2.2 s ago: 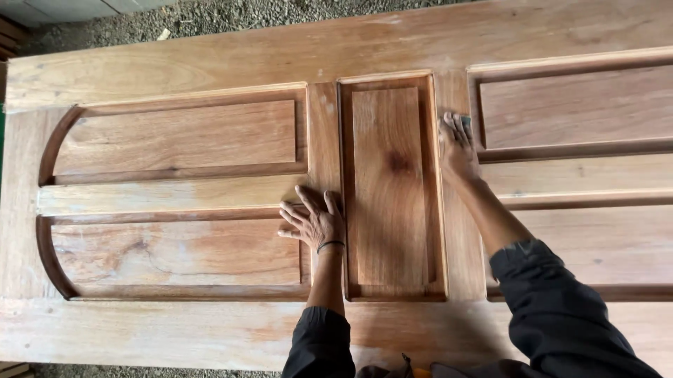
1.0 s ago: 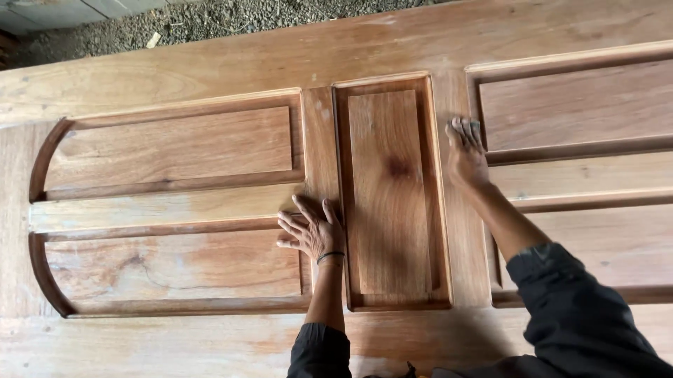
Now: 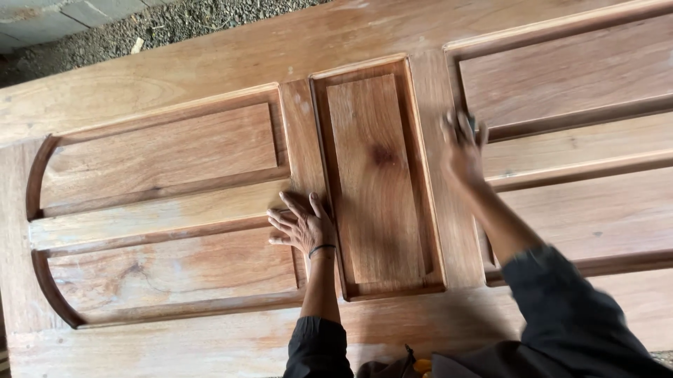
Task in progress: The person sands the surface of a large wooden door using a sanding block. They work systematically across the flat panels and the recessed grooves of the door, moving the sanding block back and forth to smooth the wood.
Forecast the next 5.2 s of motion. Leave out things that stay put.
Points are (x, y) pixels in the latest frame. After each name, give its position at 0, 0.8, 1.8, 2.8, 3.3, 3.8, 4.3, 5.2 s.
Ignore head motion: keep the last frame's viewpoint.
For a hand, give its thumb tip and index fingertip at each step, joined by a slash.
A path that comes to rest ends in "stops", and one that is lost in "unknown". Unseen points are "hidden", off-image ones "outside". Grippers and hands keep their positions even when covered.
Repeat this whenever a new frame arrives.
dark gray sandpaper pad: (467, 126) (454, 115) (455, 161) (482, 185) (474, 142) (469, 144) (471, 169) (467, 146)
right hand: (444, 131)/(442, 114) (434, 122)/(427, 111) (441, 175)/(434, 159) (474, 196)/(462, 175) (454, 154)/(454, 140) (449, 155)/(448, 137) (459, 181)/(449, 158) (454, 155)/(450, 140)

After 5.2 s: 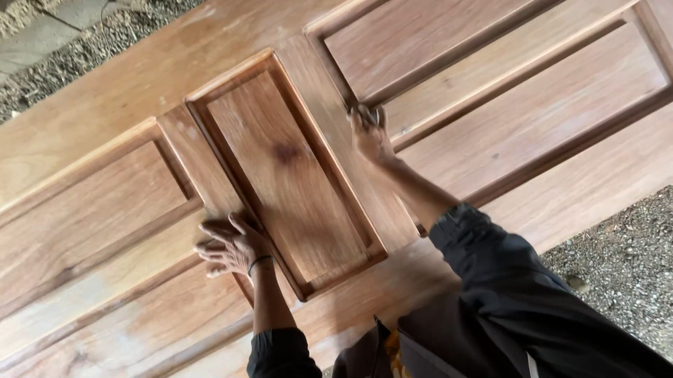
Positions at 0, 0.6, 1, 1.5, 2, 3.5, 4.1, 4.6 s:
dark gray sandpaper pad: (367, 114) (366, 111) (319, 84) (366, 178) (319, 101) (387, 239) (370, 212) (418, 263)
left hand: (232, 214)/(203, 227) (232, 217)/(203, 227) (226, 224)/(198, 235) (234, 223)/(203, 233) (228, 218)/(199, 227) (240, 221)/(202, 231) (366, 297)/(342, 272) (291, 339)/(259, 332)
right hand: (360, 127)/(350, 115) (355, 125)/(350, 110) (311, 102)/(302, 91) (361, 195)/(344, 181) (318, 127)/(305, 114) (382, 254)/(367, 244) (367, 227)/(351, 218) (405, 283)/(397, 270)

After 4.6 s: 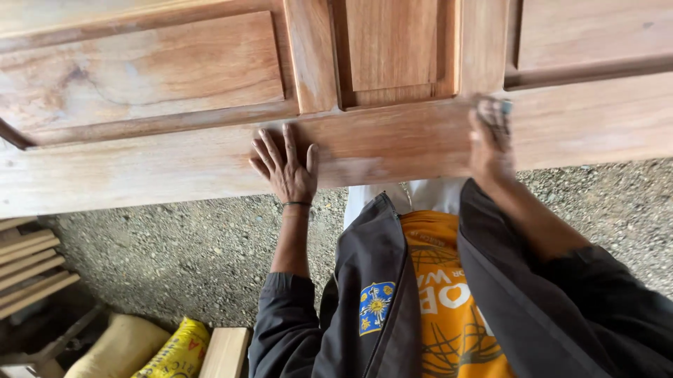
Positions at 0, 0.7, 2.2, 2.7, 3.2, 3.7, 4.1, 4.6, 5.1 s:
dark gray sandpaper pad: (497, 110) (460, 124) hidden outside (527, 58) (511, 76) (511, 81) (520, 87) (517, 70)
left hand: (316, 147)/(288, 124) (314, 143)/(283, 122) (573, 81)/(538, 62) (570, 93)/(530, 68) (511, 115)/(504, 87) (479, 133)/(472, 94) (472, 128)/(471, 93) (474, 132)/(476, 93) (471, 134)/(473, 95)
right hand: (467, 130)/(467, 112) (439, 136)/(449, 118) unknown

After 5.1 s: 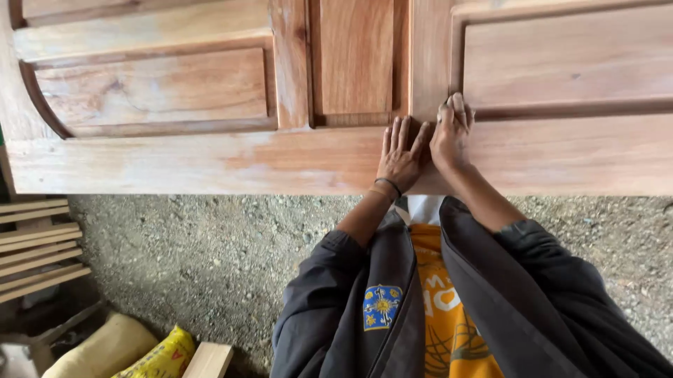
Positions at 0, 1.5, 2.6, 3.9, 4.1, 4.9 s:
dark gray sandpaper pad: (457, 105) (444, 54) outside (433, 35) (436, 130) (369, 128)
left hand: (427, 160)/(427, 125) (428, 154)/(420, 122) (370, 63)/(350, 38) (375, 81)/(355, 53) (407, 149)/(394, 121) (294, 169)/(262, 159)
right hand: (438, 119)/(442, 110) (436, 64)/(440, 51) outside (410, 60)/(408, 28) (414, 153)/(410, 127) (362, 148)/(352, 134)

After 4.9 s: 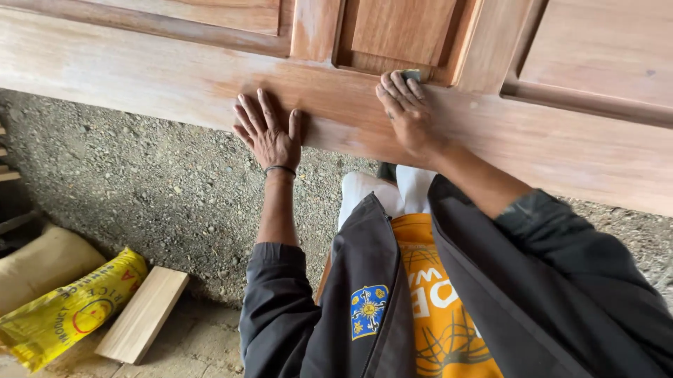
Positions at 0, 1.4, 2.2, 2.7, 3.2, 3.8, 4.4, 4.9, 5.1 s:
dark gray sandpaper pad: (407, 81) (335, 100) (391, 140) (400, 155) (397, 148) (349, 170) (379, 196) (391, 192) (382, 177)
left hand: (299, 111)/(259, 90) (314, 111)/(306, 94) (379, 175)/(384, 166) (382, 168)/(388, 161) (384, 161)/(376, 155) (369, 231)/(373, 223) (390, 213)/(354, 206) (378, 212)/(382, 206) (380, 193)/(382, 189)
right hand: (392, 105)/(384, 85) (322, 84)/(310, 84) (389, 120)/(397, 117) (400, 152)/(389, 144) (412, 152)/(398, 147) (369, 169)/(347, 170) (375, 184)/(373, 182) (389, 179)/(384, 176) (388, 183)/(380, 175)

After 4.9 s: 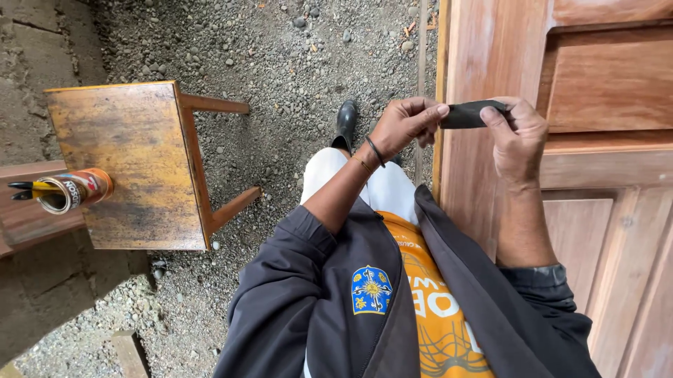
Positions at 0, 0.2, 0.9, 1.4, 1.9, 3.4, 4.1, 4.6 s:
dark gray sandpaper pad: (472, 114) (466, 105) (472, 109) (472, 131) (473, 157) (505, 32) (505, 131) (518, 58)
left hand: (445, 108)/(446, 112) (445, 109)/(445, 110) (435, 135)/(441, 126) (370, 127)/(373, 124) (339, 128)/(343, 128) outside stops
right hand: (487, 107)/(492, 101) (482, 108)/(506, 94) (454, 121)/(463, 102) (453, 137)/(459, 113) (453, 165)/(462, 140) (480, 51)/(498, 24) (479, 133)/(499, 107) (495, 70)/(515, 42)

